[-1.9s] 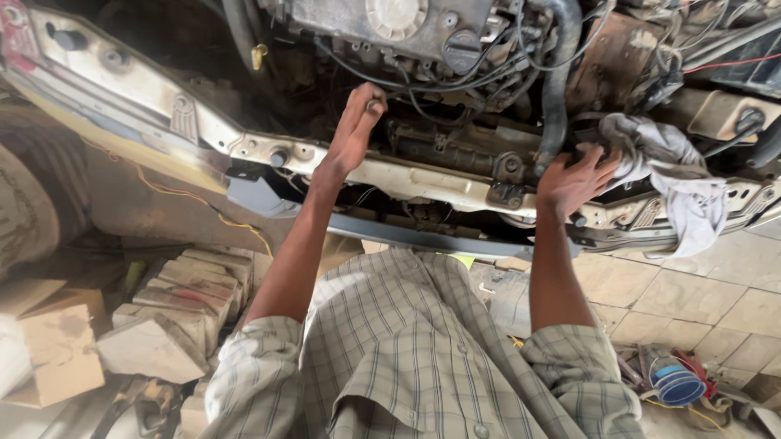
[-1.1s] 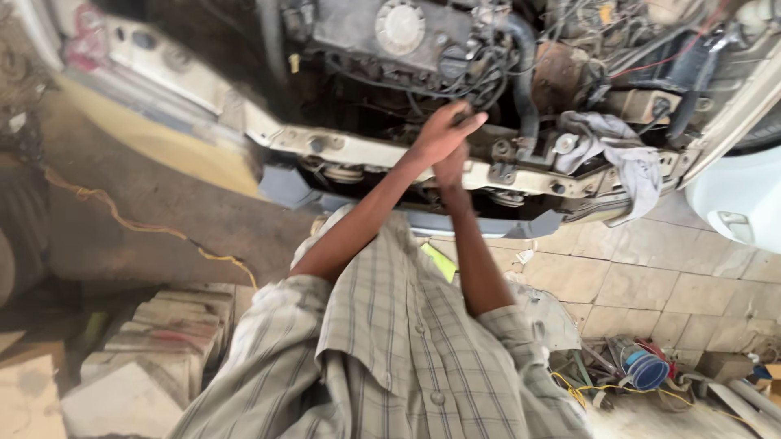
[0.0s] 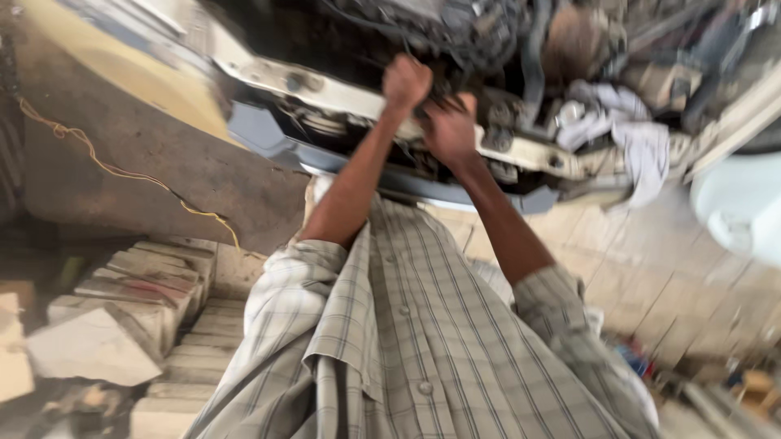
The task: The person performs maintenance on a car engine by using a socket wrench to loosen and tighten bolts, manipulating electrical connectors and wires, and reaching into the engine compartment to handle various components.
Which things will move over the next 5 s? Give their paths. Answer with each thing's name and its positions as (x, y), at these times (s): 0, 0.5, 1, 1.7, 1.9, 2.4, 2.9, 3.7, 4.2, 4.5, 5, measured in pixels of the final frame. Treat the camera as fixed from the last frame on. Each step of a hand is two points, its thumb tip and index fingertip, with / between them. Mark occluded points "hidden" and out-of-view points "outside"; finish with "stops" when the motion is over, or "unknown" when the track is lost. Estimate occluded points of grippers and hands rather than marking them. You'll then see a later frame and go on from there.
dark metal socket wrench: (422, 110) (452, 74) (432, 76) hidden hidden hidden hidden hidden hidden hidden (346, 31)
left hand: (424, 60)/(417, 69) (430, 41)/(450, 48) (400, 32)/(420, 26) outside (337, 16)/outside (340, 45)/(331, 17) (337, 48)/(322, 14) (327, 40)/(318, 21) (329, 40)/(322, 22) stops
right hand: (421, 118)/(425, 109) (464, 80)/(449, 93) (448, 90)/(442, 87) outside (384, 13)/(390, 19) (381, 27)/(389, 32) (375, 24)/(383, 25) (374, 11)/(398, 25) (379, 18)/(398, 29) (378, 19)/(394, 25) (372, 15)/(390, 25)

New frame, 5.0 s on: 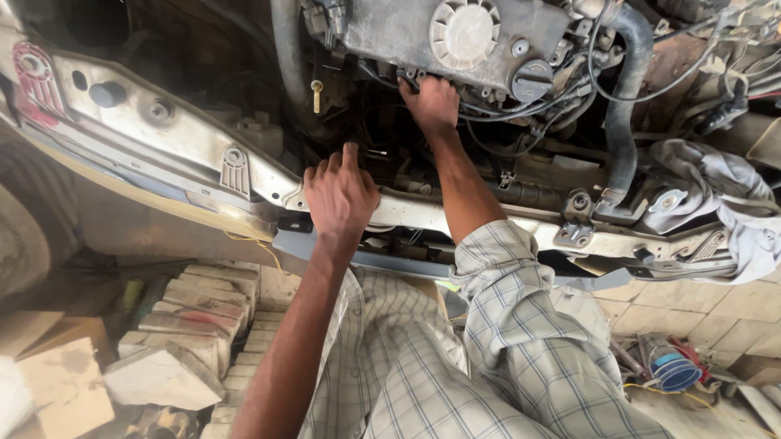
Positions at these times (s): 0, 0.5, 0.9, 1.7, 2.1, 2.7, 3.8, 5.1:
right hand: (400, 82)/(420, 86) (398, 82)/(420, 86) (398, 88)/(414, 101) (397, 85)/(418, 100) (397, 81)/(417, 99) (443, 96)/(449, 91) (440, 96)/(453, 99) (436, 78)/(447, 96)

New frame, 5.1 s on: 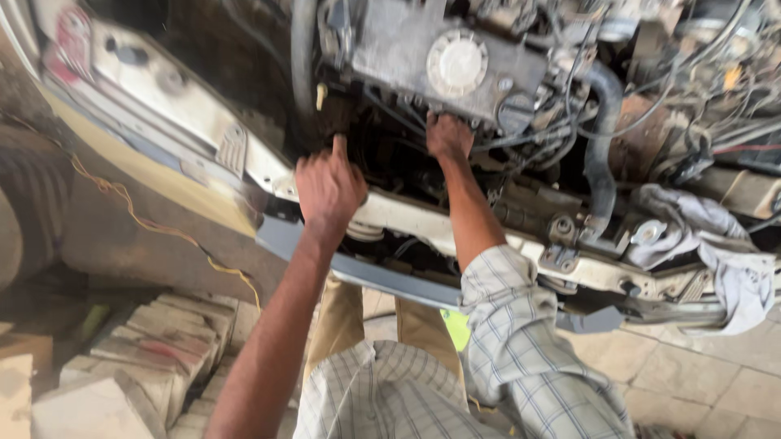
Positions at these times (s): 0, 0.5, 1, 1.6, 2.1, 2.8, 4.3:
left hand: (347, 169)/(336, 139) (387, 145)/(384, 137) (431, 123)/(422, 127) (433, 126)/(422, 128) (426, 122)/(416, 123) (431, 127)/(424, 133) (433, 127)/(422, 143)
right hand: (429, 113)/(439, 131) (426, 117)/(438, 127) (430, 136)/(438, 129) (437, 126)/(436, 138) (429, 134)/(433, 134) (433, 140)/(442, 144) (437, 159)/(439, 147)

